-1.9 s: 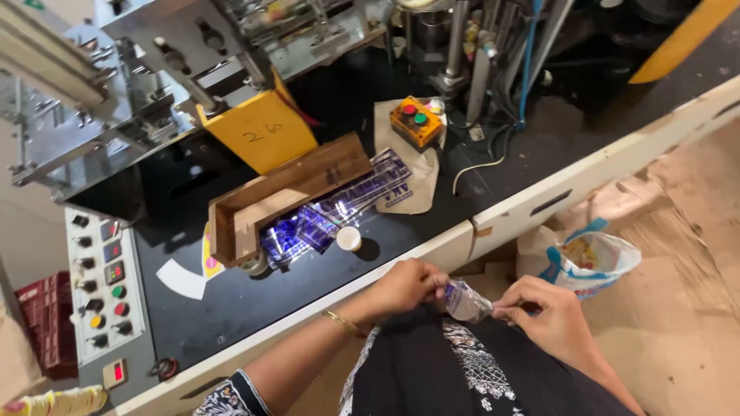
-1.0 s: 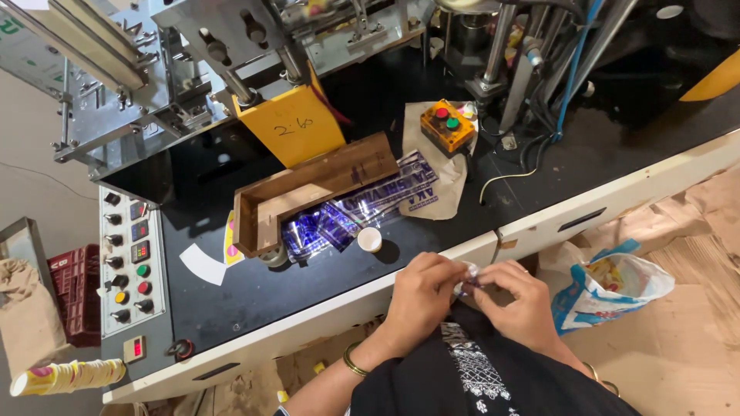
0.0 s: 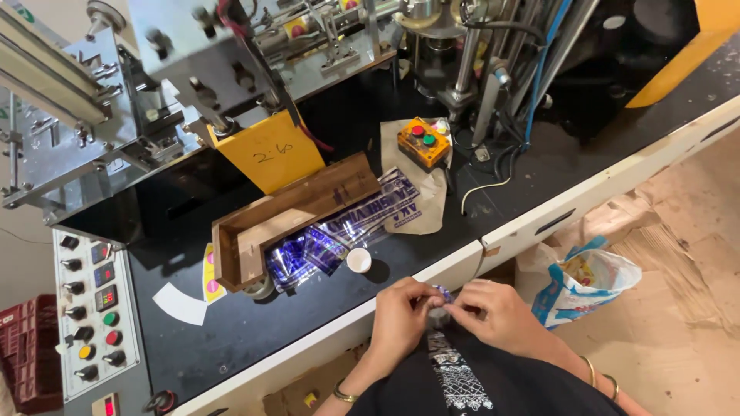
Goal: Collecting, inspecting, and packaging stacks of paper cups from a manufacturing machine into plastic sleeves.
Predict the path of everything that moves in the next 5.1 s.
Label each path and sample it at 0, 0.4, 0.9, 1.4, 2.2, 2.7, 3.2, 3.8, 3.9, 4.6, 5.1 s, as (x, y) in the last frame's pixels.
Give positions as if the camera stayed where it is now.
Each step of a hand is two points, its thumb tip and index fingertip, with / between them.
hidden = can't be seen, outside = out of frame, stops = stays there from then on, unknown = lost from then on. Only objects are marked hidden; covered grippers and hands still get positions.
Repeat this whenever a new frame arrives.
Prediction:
cup stack in printed plastic sleeve: (442, 300) (431, 308) outside hidden hidden hidden hidden hidden hidden hidden hidden
yellow paper cup: (358, 260) (358, 260) (358, 260) (358, 260) (325, 259) hidden hidden (223, 263) stops
stack of yellow paper cups: hidden hidden hidden hidden hidden hidden outside outside outside (424, 79) (432, 145)
left hand: (434, 299)/(436, 294) (429, 322)/(423, 286) outside outside (331, 268)/(325, 264) (260, 253)/(263, 242) (238, 261)/(243, 250) (395, 121)/(376, 72) (416, 26)/outside outside (404, 160)/(436, 132)
right hand: (450, 311)/(460, 310) (456, 313)/(455, 312) (487, 283)/(457, 285) (419, 325)/(397, 320) (403, 351)/(395, 335) (352, 341)/(347, 318) (355, 339)/(354, 320) (420, 307)/(412, 285) (433, 302)/(424, 280) (483, 270)/(476, 252) (463, 286)/(454, 266)

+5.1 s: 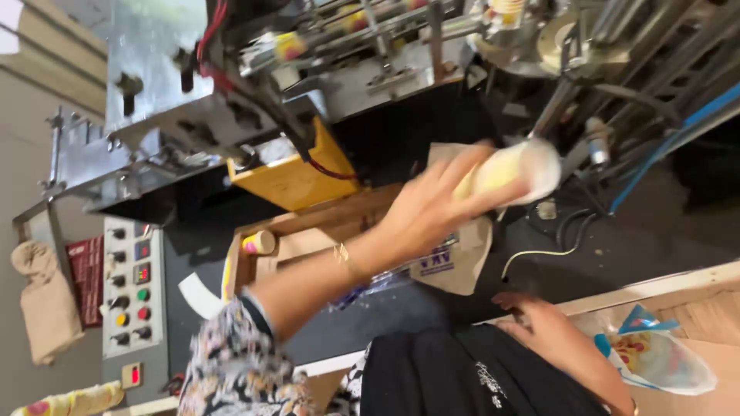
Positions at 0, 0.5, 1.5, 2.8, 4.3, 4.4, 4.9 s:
stack of yellow paper cups: (506, 176) (323, 224) (293, 215) stops
left hand: (464, 195)/(515, 183) (312, 237)/(341, 223) (302, 265)/(315, 241) (283, 310)/(275, 310) (293, 312)/(285, 313) (293, 312)/(285, 313) (288, 308)/(281, 309)
right hand: (501, 325)/(496, 298) (444, 339)/(437, 315) (433, 322)/(430, 303) (409, 265)/(419, 275) (397, 274)/(407, 284) stops

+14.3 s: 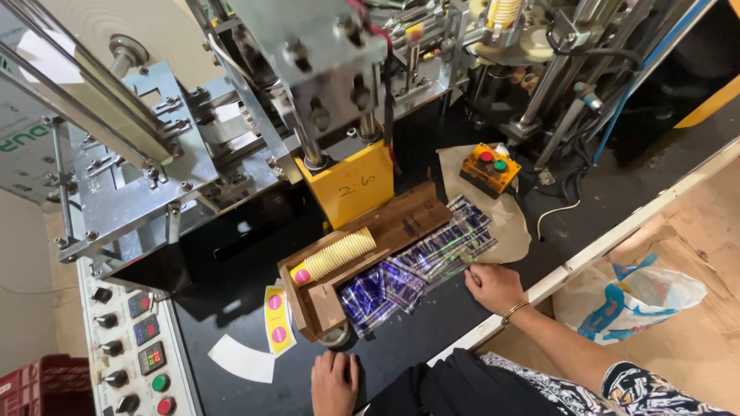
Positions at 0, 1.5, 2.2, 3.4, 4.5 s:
stack of yellow paper cups: (504, 14) (504, 14) (504, 14) hidden (397, 222)
left hand: (354, 356)/(347, 361) (345, 356)/(343, 357) (542, 8)/outside unknown
right hand: (466, 273)/(478, 281) (465, 272)/(477, 275) (493, 292)/(496, 292) (543, 272)/(537, 269) (411, 217)/(410, 213)

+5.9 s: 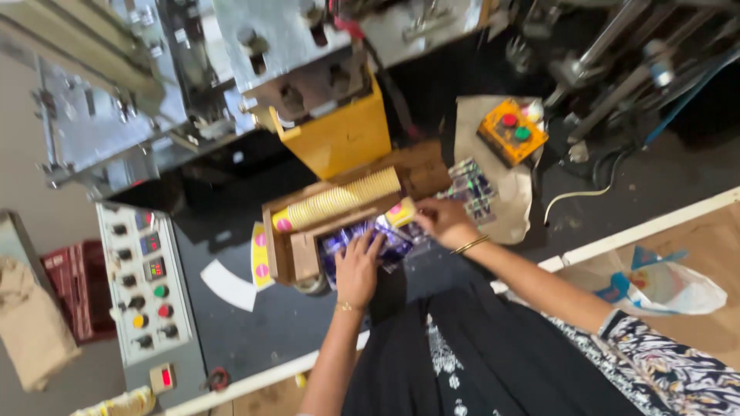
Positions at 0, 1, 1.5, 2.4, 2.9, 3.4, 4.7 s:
yellow paper cup: (400, 214) (545, 260) (545, 260) (545, 260) (466, 249) (474, 240) (481, 256)
clear plastic sleeve with blue print: (391, 243) (391, 243) (391, 243) (391, 243) (410, 232) (403, 236) (378, 238)
right hand: (417, 218)/(419, 205) (389, 227)/(378, 224) (415, 272)/(394, 268) (505, 252)/(497, 245) (452, 257)/(448, 239) (461, 245)/(465, 235) (457, 194)/(458, 189)

